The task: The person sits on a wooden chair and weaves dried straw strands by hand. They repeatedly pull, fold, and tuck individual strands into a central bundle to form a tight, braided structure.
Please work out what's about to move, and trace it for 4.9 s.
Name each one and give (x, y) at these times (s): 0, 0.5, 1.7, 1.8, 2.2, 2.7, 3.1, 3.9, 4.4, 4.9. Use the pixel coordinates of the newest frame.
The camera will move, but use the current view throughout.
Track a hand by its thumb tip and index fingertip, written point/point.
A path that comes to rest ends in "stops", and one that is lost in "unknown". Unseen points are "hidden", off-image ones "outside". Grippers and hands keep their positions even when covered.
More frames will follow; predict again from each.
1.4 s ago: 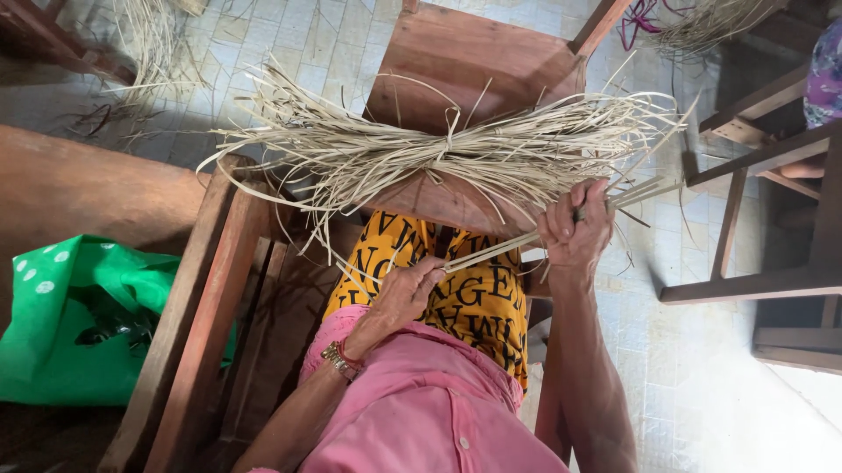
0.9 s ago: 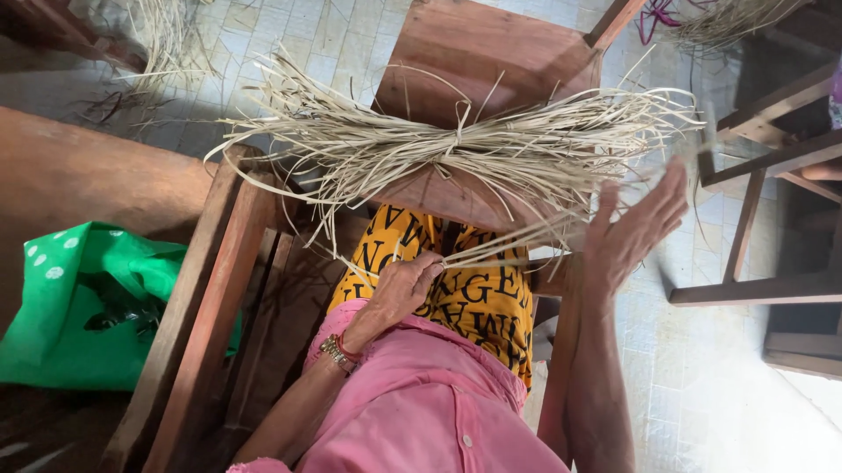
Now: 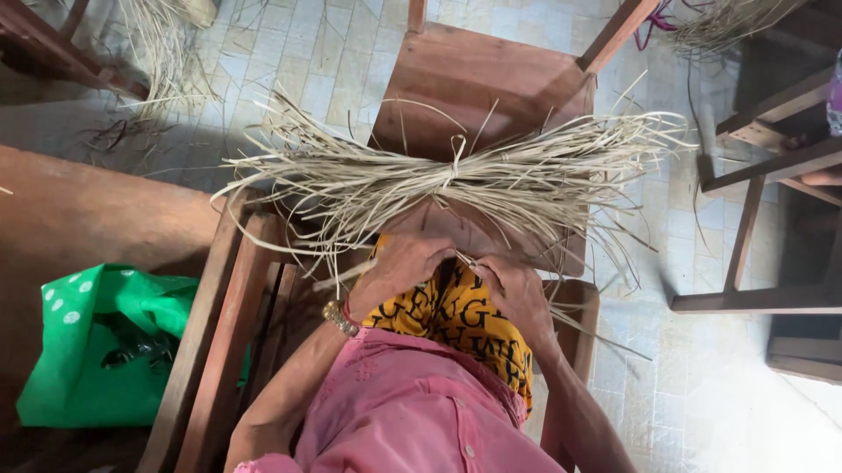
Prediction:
tied bundle of dried straw: (451, 173) (438, 114) (414, 88) stops
small bunch of straw strands: (464, 259) (477, 176) (429, 194) (428, 195) (430, 191) (432, 194) (432, 186) (426, 188) (420, 186) (416, 192)
left hand: (448, 251)/(440, 262) (417, 138)/(409, 147) (420, 189)/(422, 190) (421, 191)/(422, 192) (426, 194)/(424, 194) (427, 191)/(428, 186) (431, 183)/(429, 179) (428, 183)/(420, 171) (425, 179)/(415, 170) (418, 187)/(411, 177)
right hand: (476, 267)/(476, 267) (479, 188)/(484, 189) (432, 201)/(437, 195) (433, 201)/(437, 197) (429, 198)/(433, 194) (464, 219)/(461, 206) (458, 192)/(451, 189) (481, 166)/(467, 143) (414, 132)/(408, 124) (370, 122)/(373, 121)

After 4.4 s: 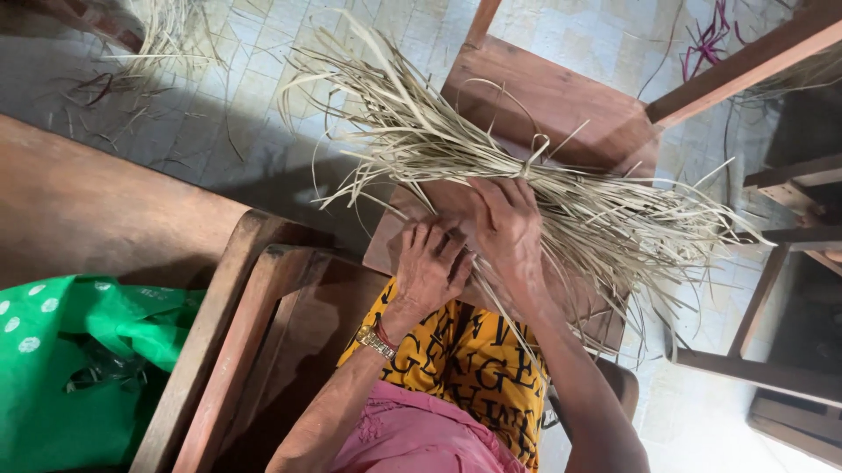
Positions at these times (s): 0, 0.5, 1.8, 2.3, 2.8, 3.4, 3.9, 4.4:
single long straw strand: hidden hidden hidden hidden hidden (448, 89) (398, 170) (348, 266)
left hand: (478, 251)/(465, 236) (466, 256)/(458, 241) (471, 251)/(460, 239) (471, 251)/(461, 241) (469, 249)/(454, 247) (467, 252)/(457, 250) (445, 229)/(452, 239) (458, 200)/(464, 199)
right hand: (472, 192)/(467, 183) (422, 177)/(426, 176) (444, 157)/(445, 151) (452, 150)/(457, 149) (460, 158)/(461, 161) (419, 149)/(414, 131) (431, 216)/(433, 216) (491, 269)/(480, 262)

